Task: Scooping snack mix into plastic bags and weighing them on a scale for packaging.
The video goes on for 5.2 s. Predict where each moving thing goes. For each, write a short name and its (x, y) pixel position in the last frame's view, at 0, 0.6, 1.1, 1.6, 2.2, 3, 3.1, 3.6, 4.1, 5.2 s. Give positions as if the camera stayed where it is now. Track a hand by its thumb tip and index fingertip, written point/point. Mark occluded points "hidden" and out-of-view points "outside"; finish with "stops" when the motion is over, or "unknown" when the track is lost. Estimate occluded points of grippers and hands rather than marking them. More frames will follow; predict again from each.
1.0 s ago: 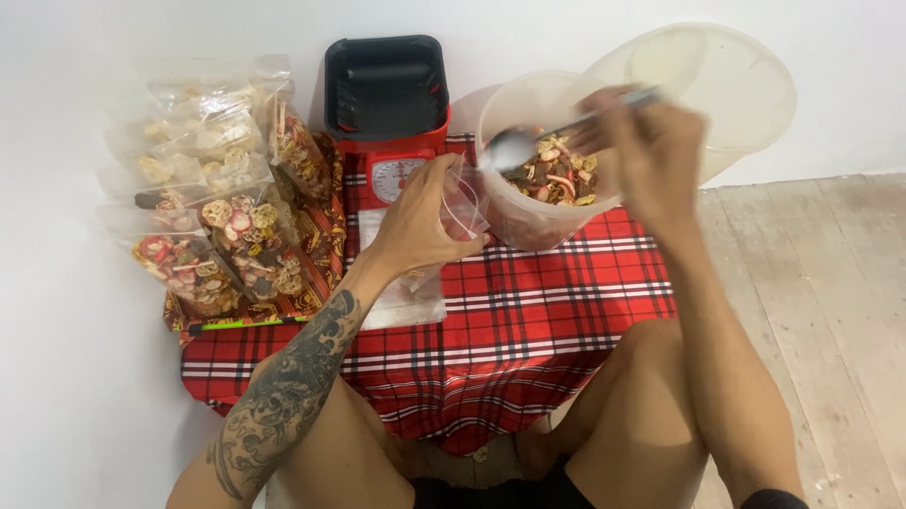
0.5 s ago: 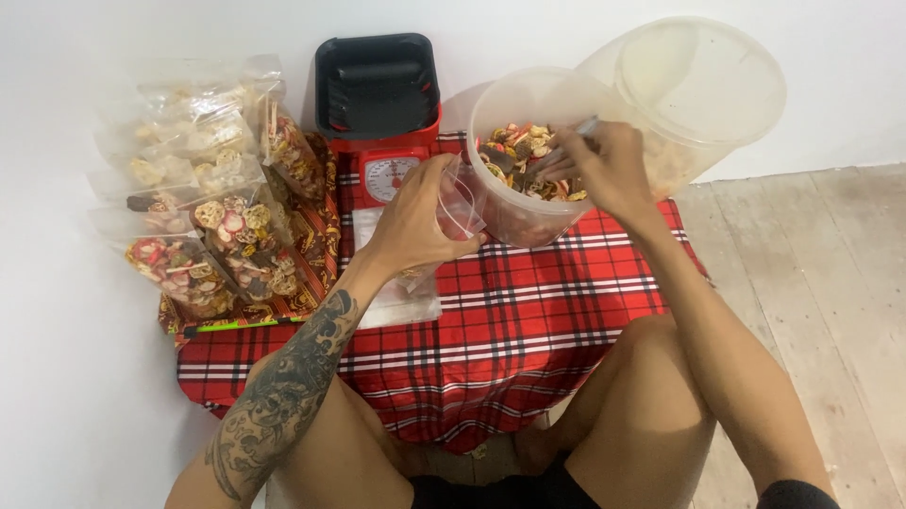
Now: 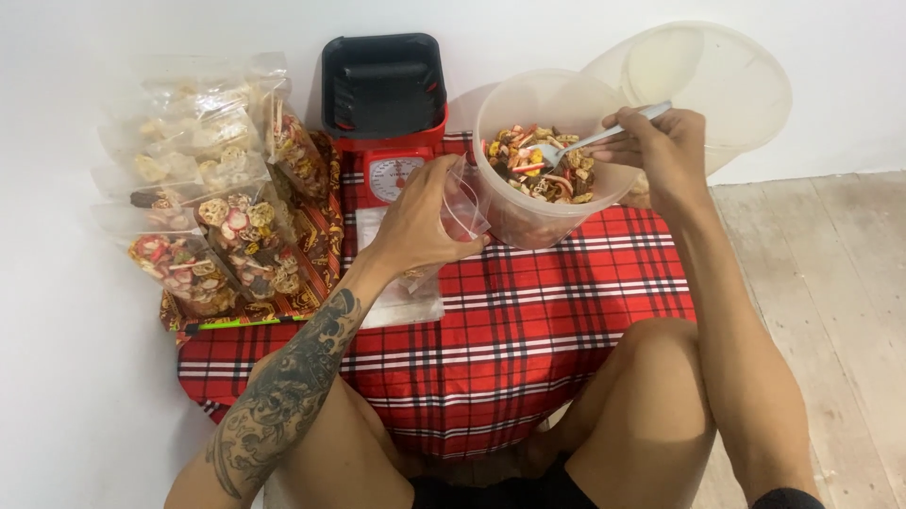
metal spoon: (590, 139) (495, 179) (482, 200) (475, 213) (588, 120) (585, 150) (591, 145) (508, 165) (558, 136) (587, 138)
left hand: (483, 250)/(461, 163) (502, 250)/(476, 158) (495, 262)/(475, 166) (492, 259)/(473, 167) (498, 254)/(455, 151) (497, 225)/(459, 141) (493, 227)/(458, 141) (498, 239)/(465, 159) stops
right hand: (625, 111)/(610, 123) (505, 160)/(508, 193) (486, 196)/(481, 197) (476, 202)/(473, 214) (619, 94)/(609, 94) (627, 120)/(613, 131) (638, 115)/(623, 124) (531, 138)/(517, 138) (575, 119)/(563, 126) (630, 110)/(613, 119)

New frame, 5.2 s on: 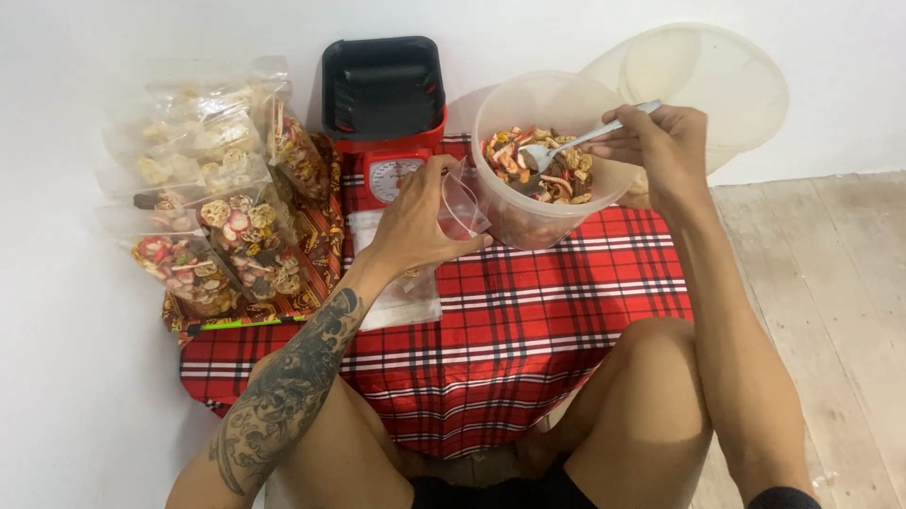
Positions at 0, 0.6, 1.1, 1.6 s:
metal spoon: (586, 137) (503, 164) (572, 155) (561, 153)
right hand: (628, 109)/(612, 118) (506, 142)/(510, 166) (580, 138)/(581, 152) (592, 126)/(579, 137)

